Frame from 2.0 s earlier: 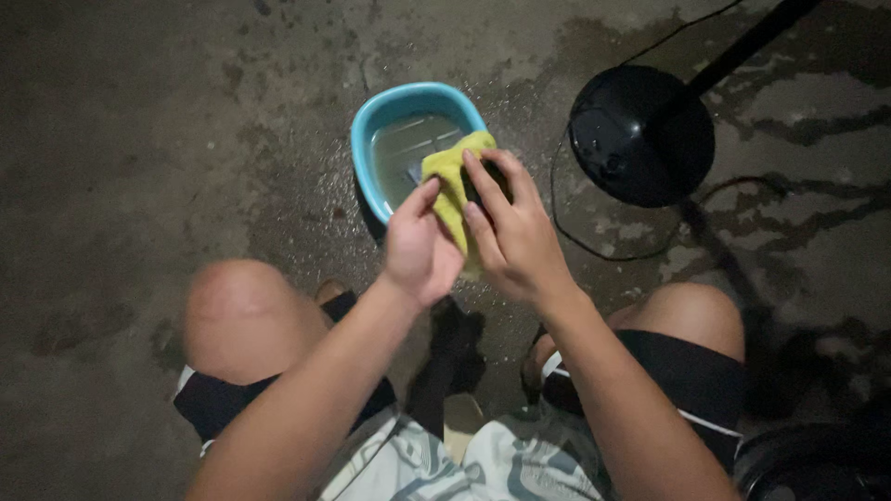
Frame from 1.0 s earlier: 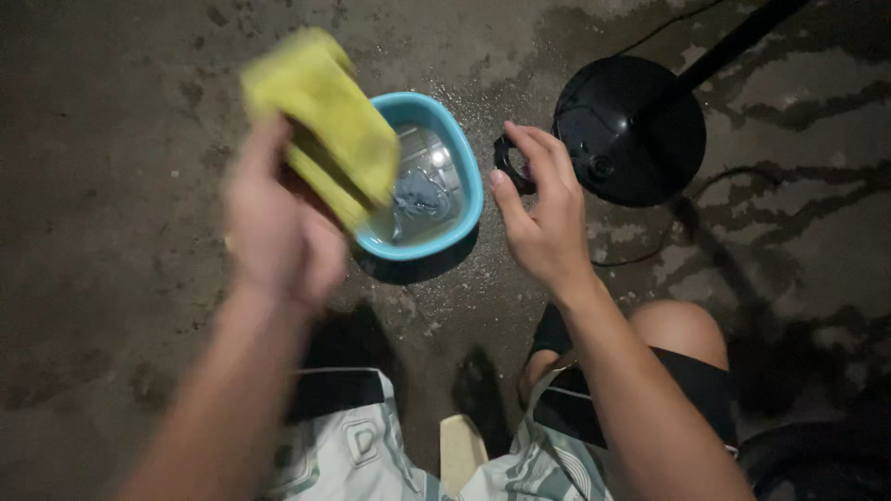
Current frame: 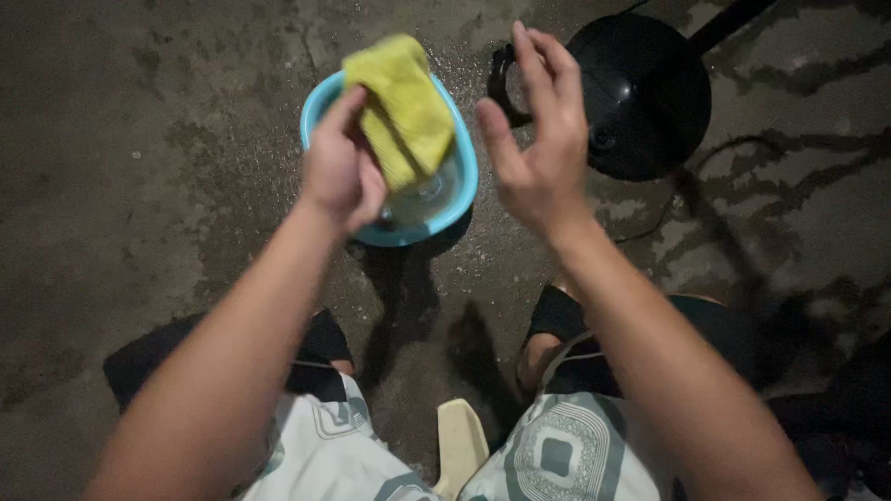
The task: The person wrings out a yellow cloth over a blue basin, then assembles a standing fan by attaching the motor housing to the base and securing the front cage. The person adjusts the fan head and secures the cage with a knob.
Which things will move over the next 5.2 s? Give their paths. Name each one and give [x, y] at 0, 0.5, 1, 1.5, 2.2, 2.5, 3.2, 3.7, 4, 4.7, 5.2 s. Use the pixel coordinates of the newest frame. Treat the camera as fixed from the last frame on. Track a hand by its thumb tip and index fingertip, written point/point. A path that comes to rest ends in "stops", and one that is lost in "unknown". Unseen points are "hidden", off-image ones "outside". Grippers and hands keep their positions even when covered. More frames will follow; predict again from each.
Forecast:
yellow cloth: [401, 111] [419, 164] [419, 139] [426, 138] [418, 123] [415, 136] [390, 160] [383, 148] [382, 142] [398, 151] [400, 154]
black plastic ring nut: [512, 86] [452, 144] [458, 135] [452, 141] [446, 137] [448, 133] [435, 147] [428, 155] [431, 155] [430, 145] [442, 136]
left hand: [357, 88]/[400, 77] [403, 139]/[444, 119] [404, 136]/[444, 113] [405, 133]/[447, 113] [404, 139]/[445, 112] [403, 134]/[445, 111] [365, 120]/[441, 104] [353, 129]/[422, 105] [359, 132]/[419, 102] [379, 135]/[425, 109] [379, 137]/[426, 114]
right hand: [482, 108]/[519, 37] [431, 161]/[425, 94] [435, 165]/[436, 104] [437, 171]/[436, 104] [425, 169]/[423, 103] [430, 163]/[430, 97] [416, 180]/[411, 118] [409, 193]/[394, 132] [413, 192]/[404, 123] [428, 177]/[446, 98] [432, 172]/[444, 107]

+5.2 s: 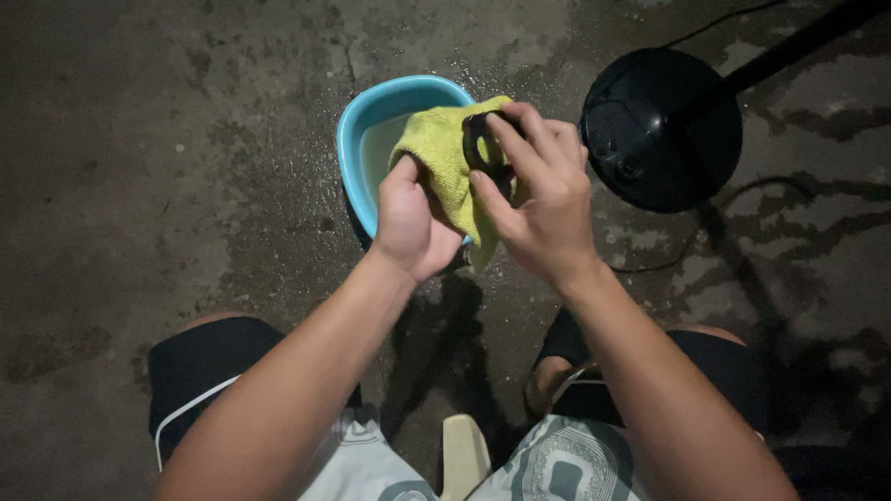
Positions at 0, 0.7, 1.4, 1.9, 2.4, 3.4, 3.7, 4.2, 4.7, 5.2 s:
yellow cloth: [443, 160] [468, 181] [474, 183] [467, 172] [458, 155] [476, 196] [466, 141] [480, 213] [464, 202] [453, 146]
black plastic ring nut: [490, 146] [524, 139] [543, 154] [543, 161] [527, 186] [511, 162] [526, 179] [522, 161] [502, 150] [532, 141]
left hand: [425, 142]/[472, 124] [434, 151]/[479, 130] [425, 148]/[467, 130] [445, 159]/[477, 146] [483, 182]/[483, 198] [492, 178]/[480, 170] [501, 205]/[483, 180] [494, 180]/[481, 171] [478, 170]/[460, 178] [483, 226]/[460, 204]
right hand: [476, 181]/[495, 119] [498, 173]/[530, 120] [573, 128]/[538, 140] [570, 130]/[543, 152] [528, 157]/[510, 181] [507, 177]/[530, 193] [518, 187]/[522, 208] [516, 164]/[529, 179] [511, 183]/[513, 173] [516, 193]/[513, 224]

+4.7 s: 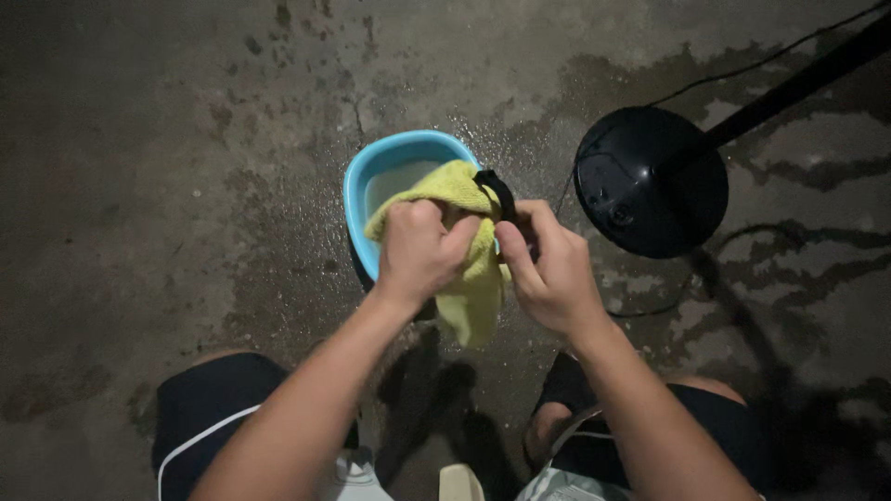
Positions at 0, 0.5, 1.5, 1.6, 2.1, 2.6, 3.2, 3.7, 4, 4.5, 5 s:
yellow cloth: [462, 244] [453, 194] [463, 239] [471, 241] [470, 210] [463, 217] [477, 246] [475, 249] [473, 243] [472, 248] [456, 244]
black plastic ring nut: [496, 198] [521, 190] [572, 176] [544, 186] [505, 208] [495, 202] [563, 171] [557, 189] [537, 197] [498, 214] [482, 233]
left hand: [474, 215]/[458, 222] [480, 265]/[458, 245] [484, 246]/[474, 228] [479, 221]/[484, 220] [483, 212]/[478, 196] [474, 216]/[481, 203] [468, 228]/[482, 223] [469, 232]/[485, 224] [470, 227]/[488, 220] [468, 222]/[492, 217] [446, 209]/[478, 212]
right hand: [504, 226]/[506, 217] [509, 236]/[508, 264] [613, 183]/[585, 197] [581, 191]/[557, 205] [512, 230]/[503, 225] [502, 227]/[505, 216] [576, 201]/[562, 199] [529, 227]/[537, 227] [517, 235]/[529, 223] [522, 224]/[511, 199] [500, 238]/[484, 211]

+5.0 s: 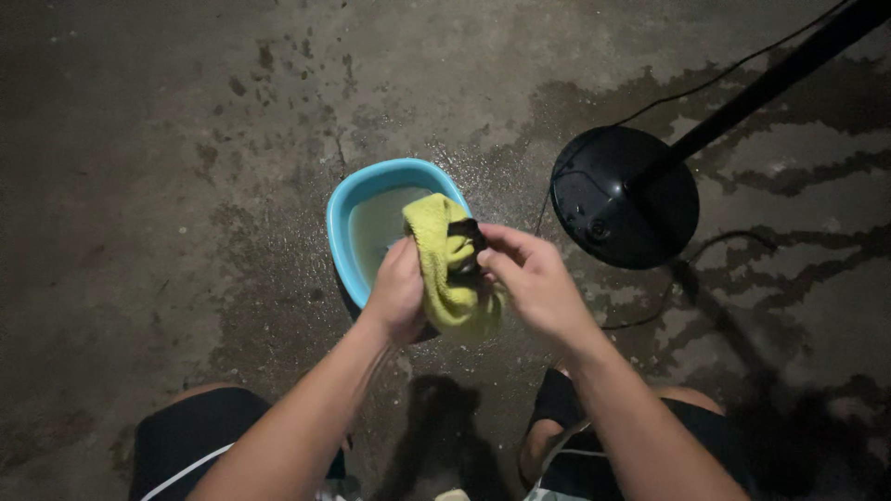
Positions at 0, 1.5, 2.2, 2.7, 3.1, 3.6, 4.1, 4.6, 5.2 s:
yellow cloth: [443, 264] [426, 257] [613, 270] [696, 152] [688, 185] stops
black plastic ring nut: [466, 252] [601, 213] [889, 238] outside [819, 221] [662, 247] [620, 250] [647, 256] [647, 256]
left hand: [431, 230]/[462, 232] [462, 296]/[441, 281] [650, 274]/[642, 246] [688, 171]/[678, 137] [566, 268]/[571, 234] [546, 232]/[557, 205] [526, 220]/[535, 198] [661, 221]/[669, 184] outside
right hand: [483, 256]/[468, 231] [624, 192]/[626, 179] [874, 239]/outside outside [794, 232]/[819, 223] [648, 250]/[663, 241] [619, 246]/[634, 225] [735, 285]/[739, 278] outside

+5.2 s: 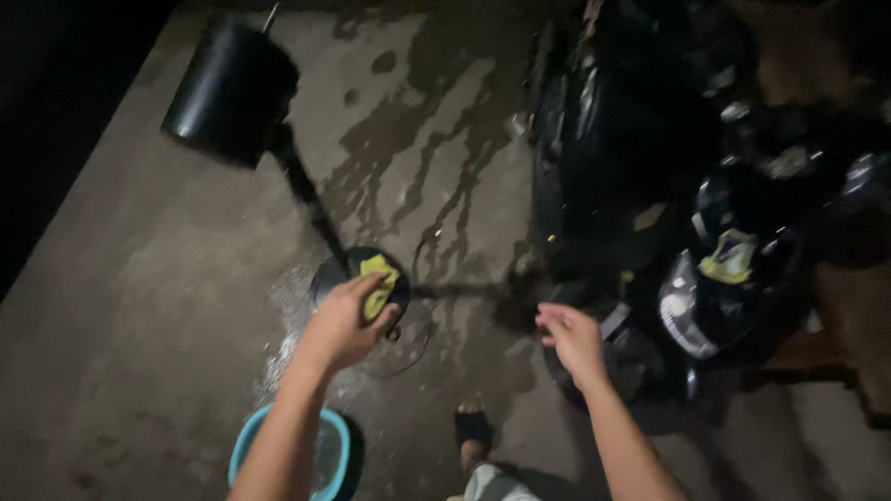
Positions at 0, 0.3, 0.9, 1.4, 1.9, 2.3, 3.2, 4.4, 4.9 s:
black wire fan cage: hidden [677, 44] [677, 44] [677, 44] [675, 40] [668, 57] [689, 12] outside [457, 14]
left hand: [394, 309]/[380, 275] [435, 237]/[426, 196] [521, 99]/[519, 56] [544, 51]/[537, 5] [537, 69]/[530, 35] [515, 66]/[510, 35] [506, 75]/[499, 45] outside [253, 90]/[278, 82]
right hand: [549, 317]/[543, 308] [600, 214]/[594, 203] [608, 132]/[612, 121] [622, 117]/[618, 123] [647, 118]/[633, 135] [647, 142]/[641, 157] [680, 70]/[684, 82] [612, 85]/[593, 71] [568, 117]/[558, 101]

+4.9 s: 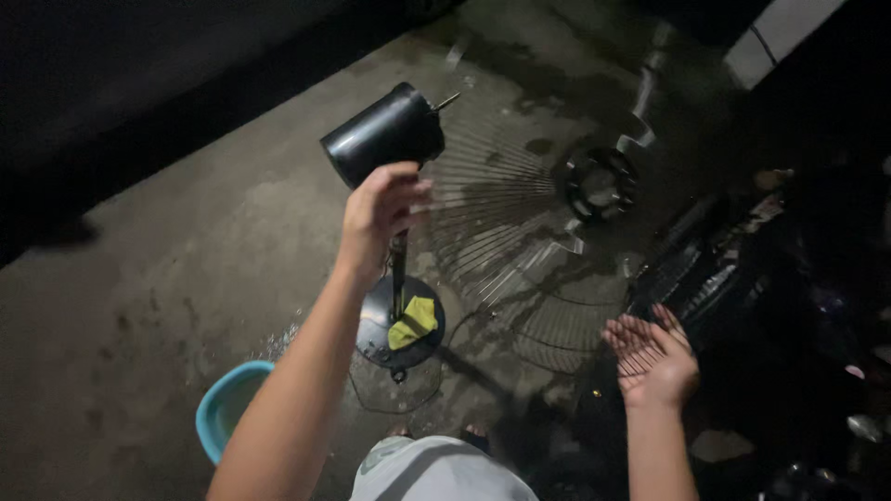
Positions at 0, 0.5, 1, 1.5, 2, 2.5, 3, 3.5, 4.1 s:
black standing fan body: [400, 244] [387, 228] [384, 225] [372, 225] [396, 230] stops
black wire fan cage: [599, 188] [652, 224] [651, 240] [661, 236] [653, 240] [626, 217] [599, 171] [450, 160] [409, 210]
left hand: [381, 182]/[408, 178] [413, 210]/[378, 204] [398, 209]/[383, 200] [385, 214]/[374, 206] [399, 238]/[411, 213] [394, 227]/[406, 207] [375, 214]/[360, 201] [273, 189]/[294, 184] [268, 262]/[281, 260]
right hand: [657, 327]/[657, 305] [688, 383]/[688, 362] [699, 397]/[686, 380] [698, 394]/[702, 370] [691, 396]/[677, 375] [670, 369]/[673, 349] [657, 321]/[659, 301] [571, 263]/[572, 251] [561, 219]/[558, 221]

